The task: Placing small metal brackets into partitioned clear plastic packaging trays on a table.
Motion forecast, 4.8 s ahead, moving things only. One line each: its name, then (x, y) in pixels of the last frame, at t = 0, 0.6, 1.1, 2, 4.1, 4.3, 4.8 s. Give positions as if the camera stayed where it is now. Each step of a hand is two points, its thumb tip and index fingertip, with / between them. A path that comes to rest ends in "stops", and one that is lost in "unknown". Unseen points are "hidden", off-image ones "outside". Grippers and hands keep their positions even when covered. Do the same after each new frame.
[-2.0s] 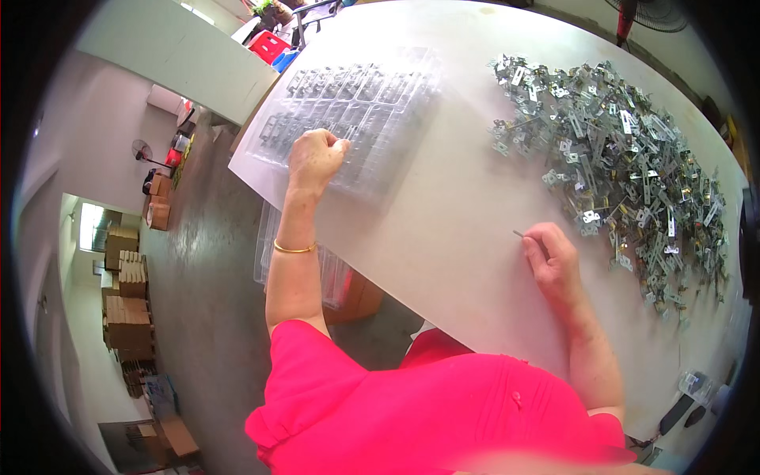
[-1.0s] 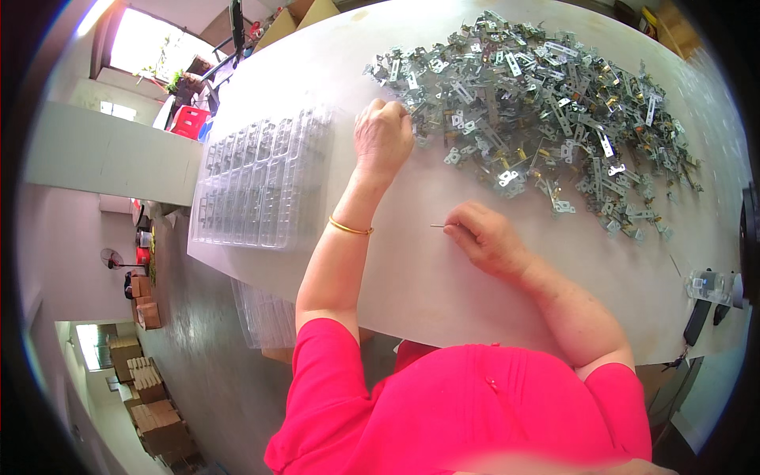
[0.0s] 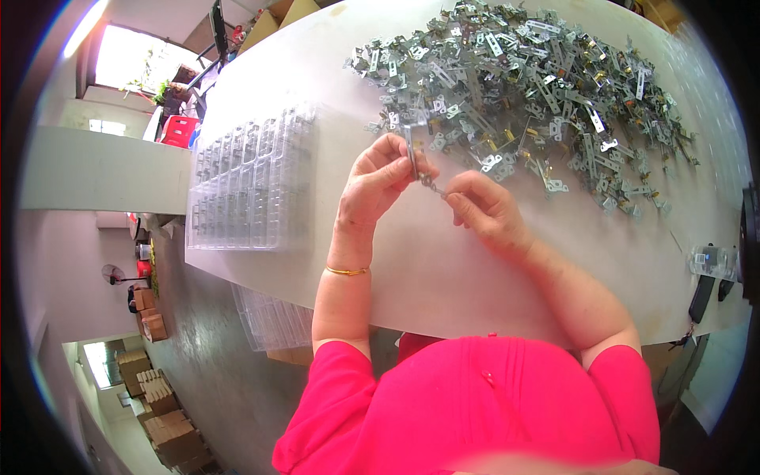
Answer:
thin metal pin tool: (439, 192) (456, 179) (453, 173) (451, 176) (445, 184) (448, 185) (445, 200)
small metal bracket: (414, 157) (436, 195) (441, 184) (436, 177) (426, 202) (425, 209) (419, 205)
left hand: (403, 157)/(404, 151) (426, 202)/(425, 200) (438, 191)/(437, 183) (424, 172)/(433, 179) (422, 188)/(431, 199) (427, 190)/(434, 203) (424, 185)/(434, 200)
right hand: (448, 200)/(447, 201) (464, 189)/(463, 185) (462, 186)/(462, 185) (458, 187)/(457, 180) (459, 191)/(450, 191) (453, 194)/(449, 198) (453, 205)/(456, 199)

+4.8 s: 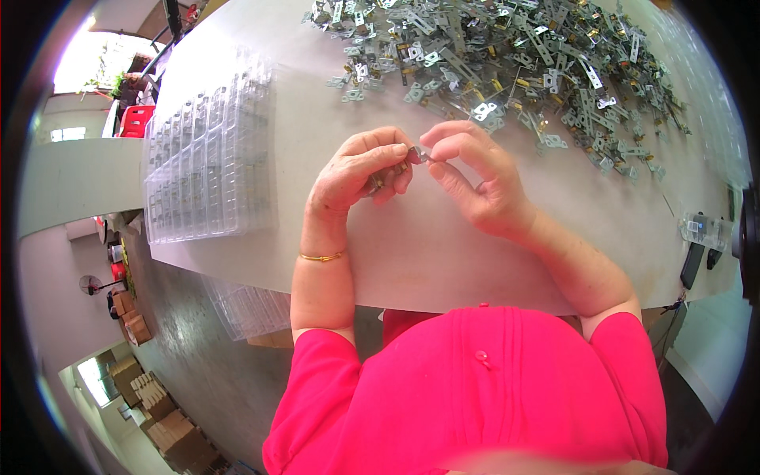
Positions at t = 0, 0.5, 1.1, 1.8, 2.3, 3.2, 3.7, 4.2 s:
thin metal pin tool: (427, 158) (428, 149) (452, 120) (429, 137) (427, 138) (438, 130) (436, 132) (431, 138)
small metal bracket: (397, 166) (394, 159) (404, 127) (401, 147) (403, 137) (425, 155) (392, 145) (394, 147)
left hand: (401, 142)/(412, 159) (384, 126)/(420, 145) (372, 122)/(403, 103) (399, 126)/(406, 150) (399, 126)/(402, 146) (427, 153)/(422, 165) (390, 122)/(398, 147) (393, 127)/(399, 151)
right hand: (437, 164)/(441, 156) (438, 162)/(438, 154) (455, 131)/(448, 130) (436, 149)/(435, 151) (437, 150)/(439, 138) (443, 147)/(443, 147) (443, 144)/(443, 151) (436, 149)/(440, 157)

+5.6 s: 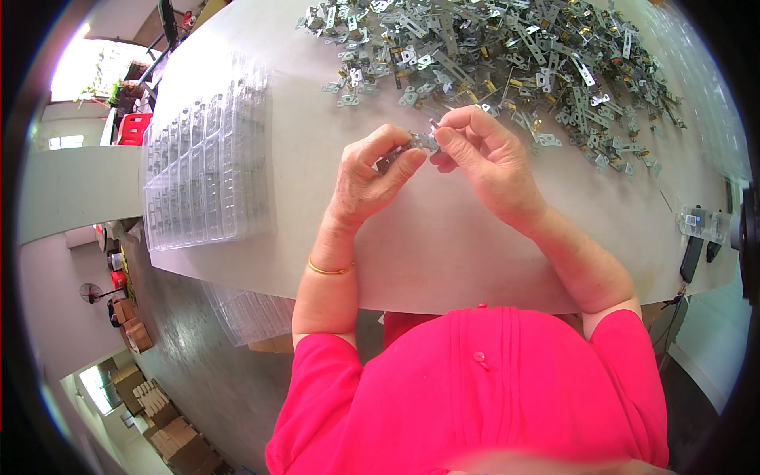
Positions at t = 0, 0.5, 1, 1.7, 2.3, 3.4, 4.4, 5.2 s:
thin metal pin tool: (435, 123) (448, 109) (430, 123) (423, 136) (462, 103) (429, 196) (419, 209) (415, 213)
small metal bracket: (410, 146) (432, 142) (410, 121) (406, 140) (452, 131) (388, 119) (198, 103) (213, 106)
left hand: (420, 154)/(407, 150) (416, 161)/(432, 162) (412, 142)/(414, 134) (416, 145)/(410, 131) (441, 157)/(445, 153) (395, 120)/(384, 108) (202, 109)/(198, 114) (208, 111)/(203, 115)
right hand: (444, 134)/(440, 136) (455, 120)/(455, 123) (443, 135)/(443, 128) (440, 142)/(440, 136) (480, 110)/(470, 99) (440, 195)/(439, 189) (434, 211)/(431, 204) (431, 213)/(430, 206)

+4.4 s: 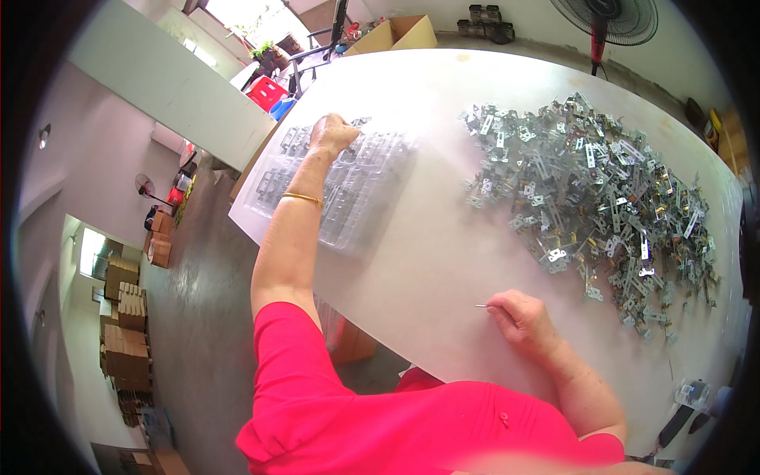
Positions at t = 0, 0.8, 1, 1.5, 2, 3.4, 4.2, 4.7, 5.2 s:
thin metal pin tool: (483, 305) (479, 306) (479, 306) (477, 306) (476, 306) (482, 304) (515, 266) stops
small metal bracket with brass parts: hidden hidden hidden hidden (470, 202) (458, 273) (487, 263) (503, 262) (506, 271)
left hand: (355, 132)/(348, 133) (357, 136)/(350, 136) (371, 125)/(361, 123) (474, 204)/(469, 191) (471, 214)/(466, 205) (438, 272)/(435, 270) (487, 250)/(494, 252) (499, 256)/(505, 256) (501, 267)/(505, 263)
right hand: (492, 311)/(493, 305) (491, 311)/(493, 306) (490, 312)/(492, 307) (489, 312)/(490, 308) (489, 313)/(491, 309) (491, 312)/(494, 308) (519, 281)/(515, 276) (523, 280)/(520, 275) (520, 281)/(523, 268)

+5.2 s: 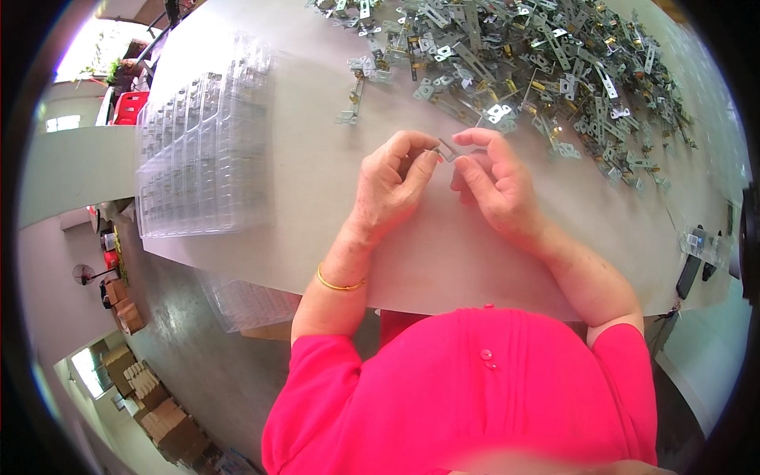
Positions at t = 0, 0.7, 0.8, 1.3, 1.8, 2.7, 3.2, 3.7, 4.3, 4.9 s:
thin metal pin tool: (449, 147) (476, 132) (463, 139) (447, 146) (447, 147) (457, 162) (474, 141) (453, 154) (453, 154) (454, 163)
small metal bracket with brass parts: (437, 154) (438, 160) (427, 147) (423, 145) (445, 165) (422, 179) (429, 143) (421, 150) (429, 148) (441, 163)
left hand: (429, 153)/(433, 145) (436, 162)/(437, 155) (416, 144)/(419, 142) (409, 139)/(412, 139) (433, 162)/(430, 159) (415, 145)/(435, 160) (404, 148)/(433, 127) (413, 139)/(428, 157) (425, 146)/(428, 160) (440, 170)/(430, 170)
right hand: (462, 162)/(458, 144) (478, 147)/(476, 146) (472, 151)/(469, 150) (456, 160)/(455, 163) (468, 160)/(454, 156) (459, 187)/(459, 178) (482, 150)/(470, 147) (464, 171)/(457, 168) (464, 165)/(460, 159) (462, 170)/(461, 160)

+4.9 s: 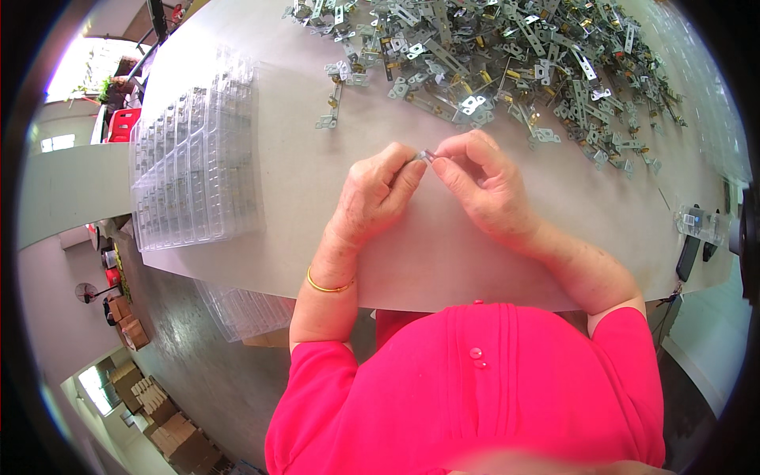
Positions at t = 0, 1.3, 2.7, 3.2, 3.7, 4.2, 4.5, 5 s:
thin metal pin tool: (432, 156) (429, 141) (448, 120) (431, 142) (432, 158) (443, 132) (446, 125) (455, 123)
small metal bracket with brass parts: (420, 157) (421, 157) (441, 161) (413, 138) (424, 141) (417, 137) (441, 167) (433, 161)
left hand: (420, 164)/(411, 165) (410, 156)/(413, 167) (426, 190)/(444, 155) (415, 166)/(409, 117) (431, 178)/(422, 122) (419, 170)/(412, 123) (425, 198)/(441, 156) (434, 183)/(425, 155)
right hand: (441, 162)/(440, 153) (447, 150)/(439, 152) (461, 132)/(454, 131) (451, 151)/(450, 145) (449, 168)/(454, 165) (461, 146)/(466, 142) (464, 138)/(461, 127) (461, 135)/(457, 130)

